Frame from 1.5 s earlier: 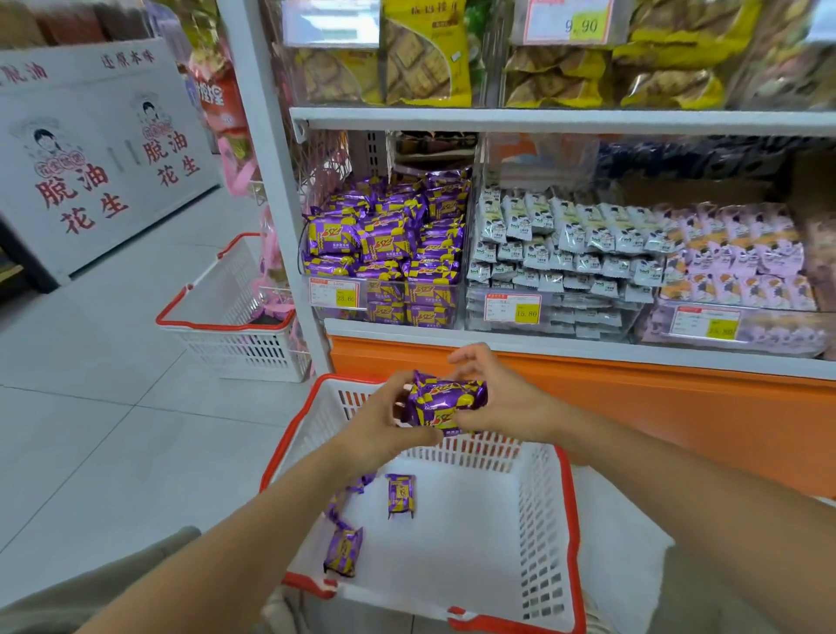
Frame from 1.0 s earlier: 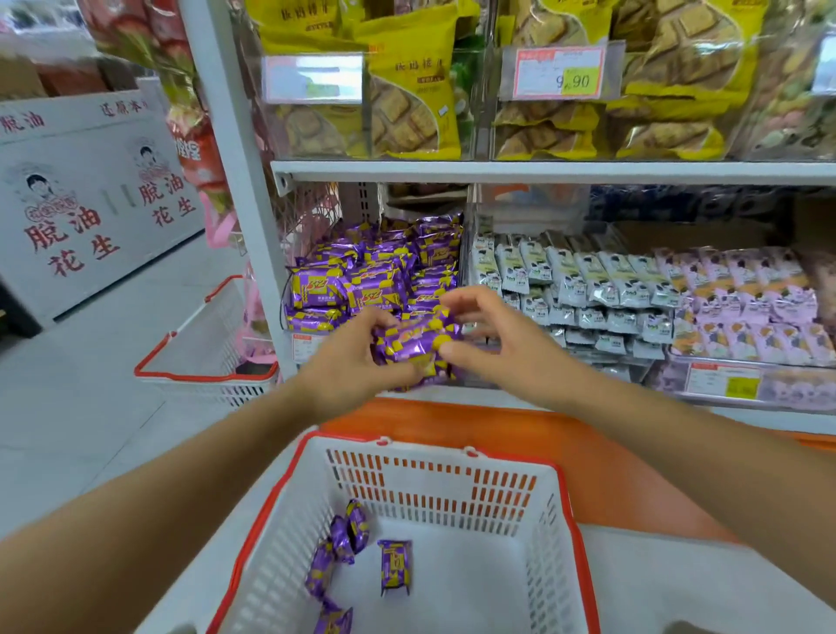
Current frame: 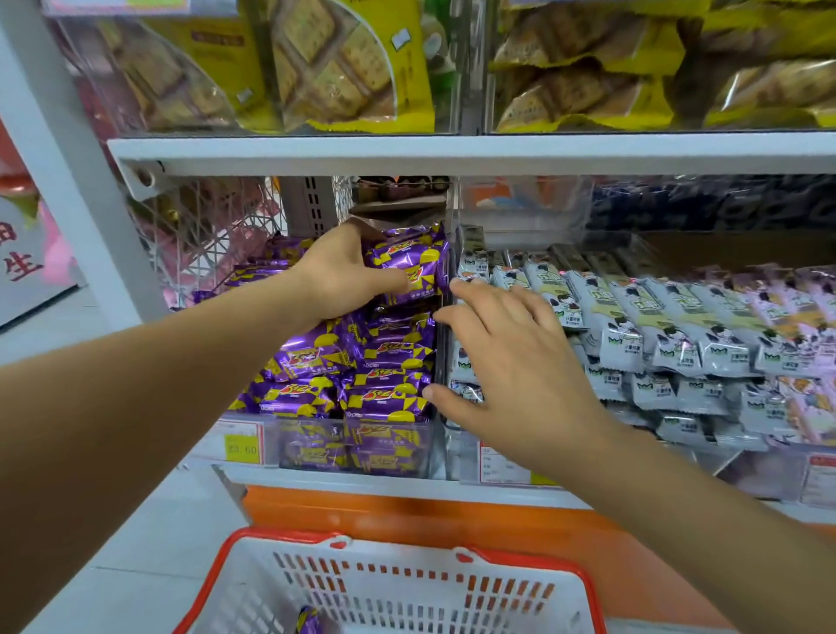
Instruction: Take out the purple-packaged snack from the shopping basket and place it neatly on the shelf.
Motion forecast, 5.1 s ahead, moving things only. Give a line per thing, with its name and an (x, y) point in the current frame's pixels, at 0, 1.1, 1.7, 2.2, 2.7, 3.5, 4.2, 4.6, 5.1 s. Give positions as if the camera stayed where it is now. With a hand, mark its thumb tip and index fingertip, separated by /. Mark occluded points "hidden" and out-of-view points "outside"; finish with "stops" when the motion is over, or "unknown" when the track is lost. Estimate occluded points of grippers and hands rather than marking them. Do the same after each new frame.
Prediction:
small stack of purple snack packets: (408, 263) (406, 282) (403, 286) (403, 286) hidden hidden hidden hidden hidden
left hand: (411, 279)/(388, 244) (410, 306)/(380, 255) (376, 237)/(373, 266) (262, 556)/(287, 535) outside outside outside outside outside
right hand: (427, 390)/(443, 330) (428, 388)/(443, 338) (429, 386)/(443, 335) (361, 542)/(354, 508) outside outside outside outside outside

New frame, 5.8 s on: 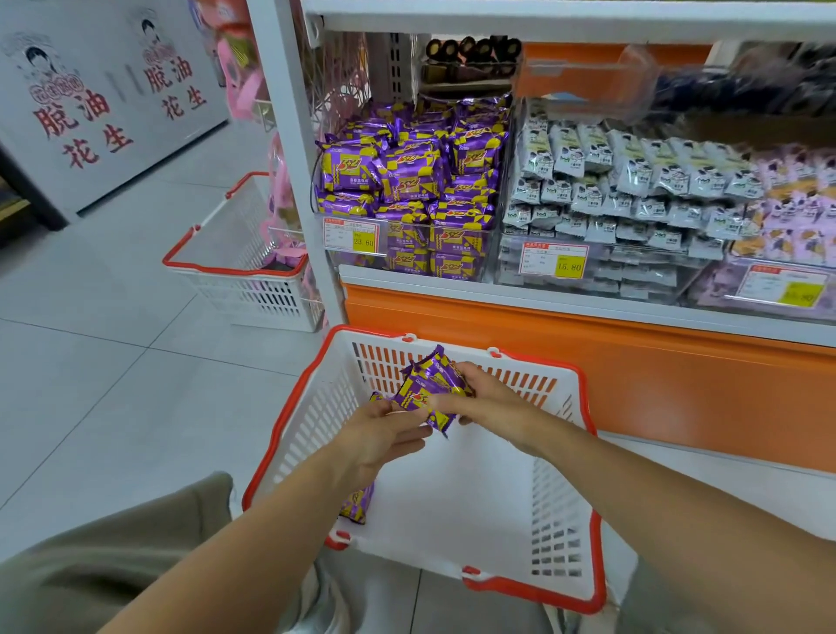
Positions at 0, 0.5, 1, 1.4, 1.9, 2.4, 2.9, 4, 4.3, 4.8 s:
purple and yellow snack packet: (441, 376) (452, 377) (459, 283) (461, 163) (480, 147) (472, 165) (473, 166) hidden hidden hidden
purple and yellow snack packet: (421, 397) (449, 395) (459, 302) (463, 183) (480, 167) (472, 178) (472, 180) hidden hidden hidden
purple and yellow snack packet: (348, 445) (348, 445) (348, 445) (348, 445) (348, 445) (348, 445) (348, 445) (348, 445) (348, 445) (369, 453)
left hand: (428, 412)/(423, 413) (440, 414)/(437, 332) (460, 332)/(446, 260) (450, 205)/(430, 140) (470, 186)/(471, 118) (464, 192)/(467, 128) (470, 184)/(455, 119) (393, 355)/(394, 344) (377, 453)/(361, 430) (365, 456)/(353, 435)
right hand: (424, 397)/(433, 377) (454, 412)/(450, 356) (468, 320)/(460, 249) (507, 186)/(517, 124) (485, 196)/(520, 117) (485, 201)/(495, 152) (489, 194)/(494, 168) (432, 324)/(424, 322) (451, 433)/(442, 405) (457, 488)/(451, 453)

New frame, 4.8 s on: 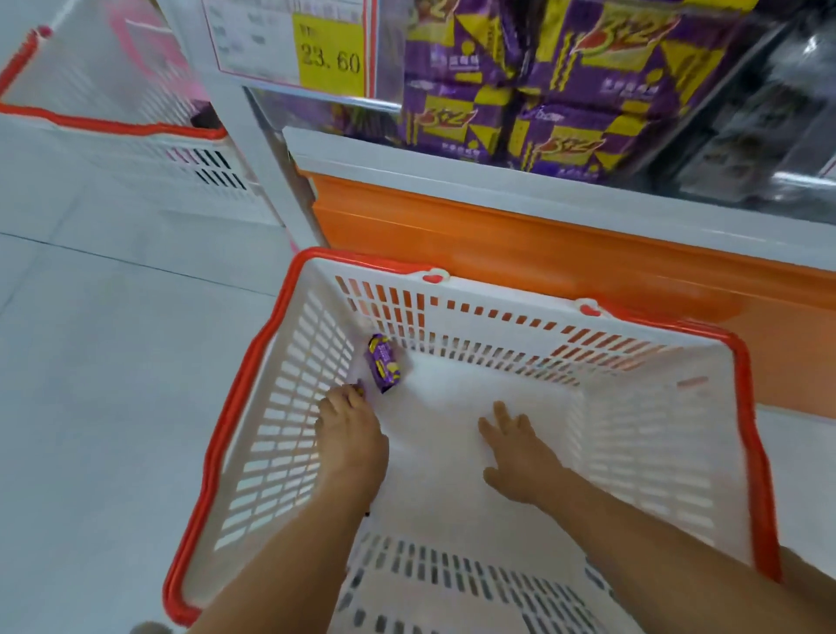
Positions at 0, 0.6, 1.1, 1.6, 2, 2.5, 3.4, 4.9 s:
purple and yellow snack packet: (369, 405) (402, 416) (440, 425) (474, 423) (481, 400) (502, 382) (606, 340) (517, 358)
purple and yellow snack packet: (383, 362) (383, 362) (383, 362) (379, 355) (401, 384) (419, 421) (530, 433) (540, 451)
left hand: (364, 426)/(346, 395) (401, 433)/(372, 415) (407, 395)/(404, 417) (404, 379)/(395, 362) (402, 402)/(398, 369) (400, 455)/(423, 438) (578, 569)/(602, 481) (526, 564)/(522, 436)
right hand: (487, 464)/(480, 412) (476, 457)/(475, 415) (462, 417)/(469, 426) (497, 425)/(505, 432) (503, 412)/(520, 410) (538, 387)/(566, 396) (746, 448)/(748, 367) (657, 399)/(600, 401)

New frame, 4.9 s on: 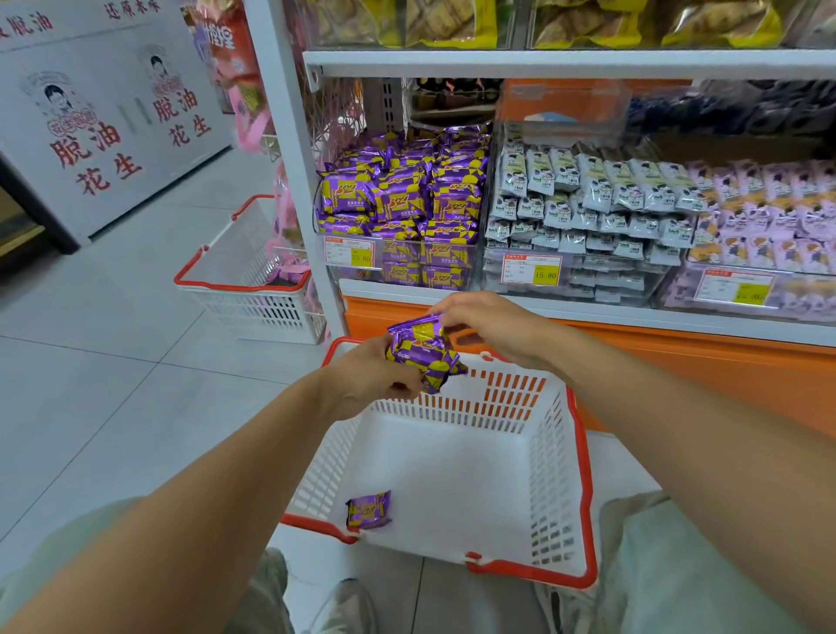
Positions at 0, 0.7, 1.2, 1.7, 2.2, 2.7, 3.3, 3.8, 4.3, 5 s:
purple and yellow snack packet: (423, 341) (416, 329) (432, 311) (427, 296) (441, 206) (444, 202) (442, 207) (443, 199) (429, 195) (435, 201)
purple and yellow snack packet: (426, 359) (413, 345) (429, 326) (425, 311) (438, 224) (441, 217) (440, 221) (441, 213) (429, 208) (433, 210)
left hand: (422, 392)/(425, 365) (423, 373)/(405, 318) (443, 344)/(425, 312) (441, 315)/(427, 296) (425, 246)/(404, 207) (400, 241)/(399, 182) (432, 243)/(420, 211) (410, 240)/(411, 201) (425, 218)/(414, 195) (373, 207)/(361, 203)
right hand: (436, 320)/(426, 324) (445, 331)/(429, 318) (441, 338)/(431, 294) (427, 308)/(430, 279) (438, 235)/(442, 190) (449, 222)/(456, 183) (443, 224)/(452, 168) (442, 222)/(451, 194) (423, 217)/(421, 188) (449, 211)/(437, 189)

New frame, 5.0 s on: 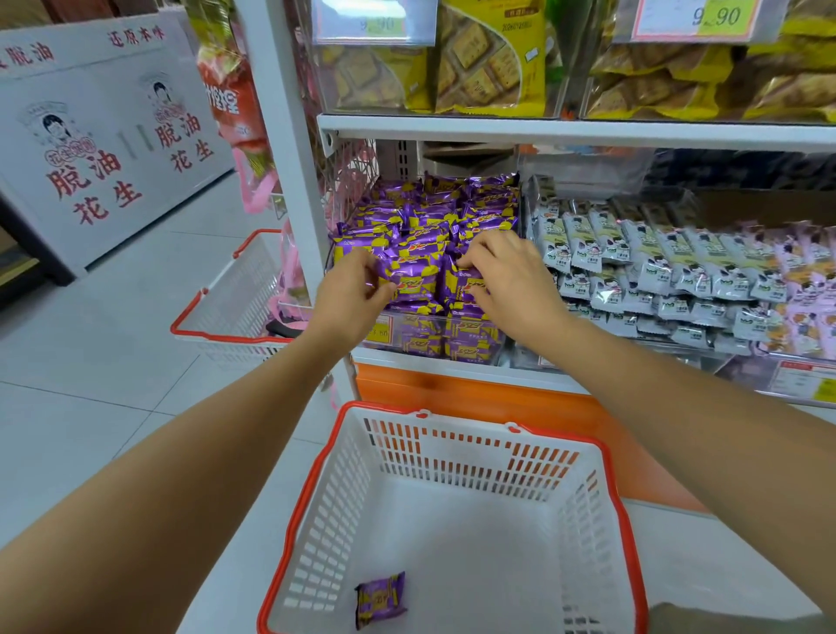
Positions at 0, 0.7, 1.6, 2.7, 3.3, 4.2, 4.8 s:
purple and yellow snack packet: (380, 599) (380, 599) (380, 599) (395, 609) (415, 487) (353, 400) (361, 262)
left hand: (392, 280)/(379, 275) (400, 282)/(403, 259) (378, 327)/(366, 305) (385, 598)/(375, 577) (409, 505)/(404, 482) (357, 421)/(341, 394) (352, 285)/(338, 252)
right hand: (479, 283)/(464, 258) (463, 283)/(470, 248) (442, 323)/(438, 312) (459, 557)/(459, 545) (416, 499)/(413, 479) (368, 419)/(368, 398) (407, 281)/(405, 244)

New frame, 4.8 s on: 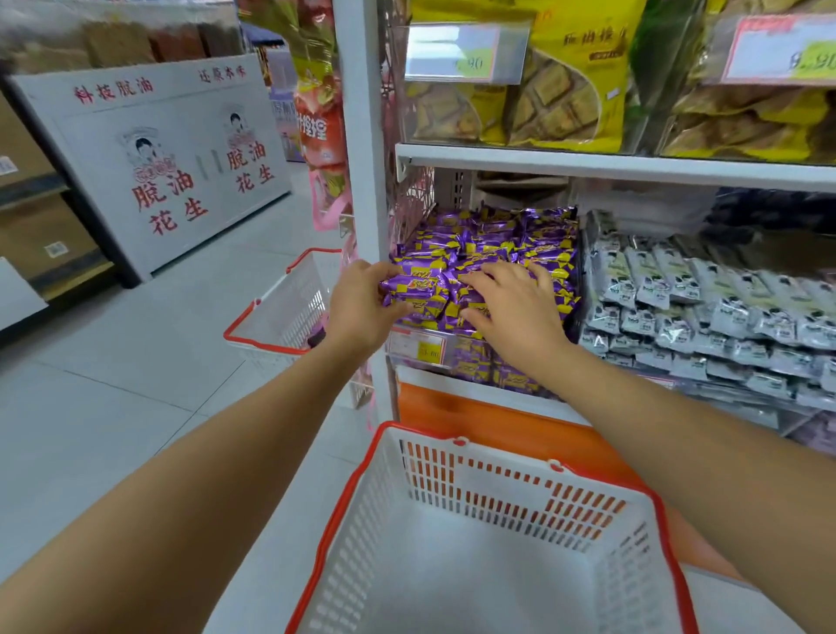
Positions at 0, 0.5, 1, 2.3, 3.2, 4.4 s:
left hand: (409, 303)/(398, 272) (414, 302)/(403, 269) (416, 325)/(402, 267) (445, 314)/(429, 261) (479, 310)/(483, 266) (469, 316)/(486, 255)
right hand: (463, 304)/(463, 268) (467, 300)/(473, 275) (470, 305)/(476, 281) (469, 309)/(476, 270) (535, 331)/(547, 267) (525, 292)/(541, 241)

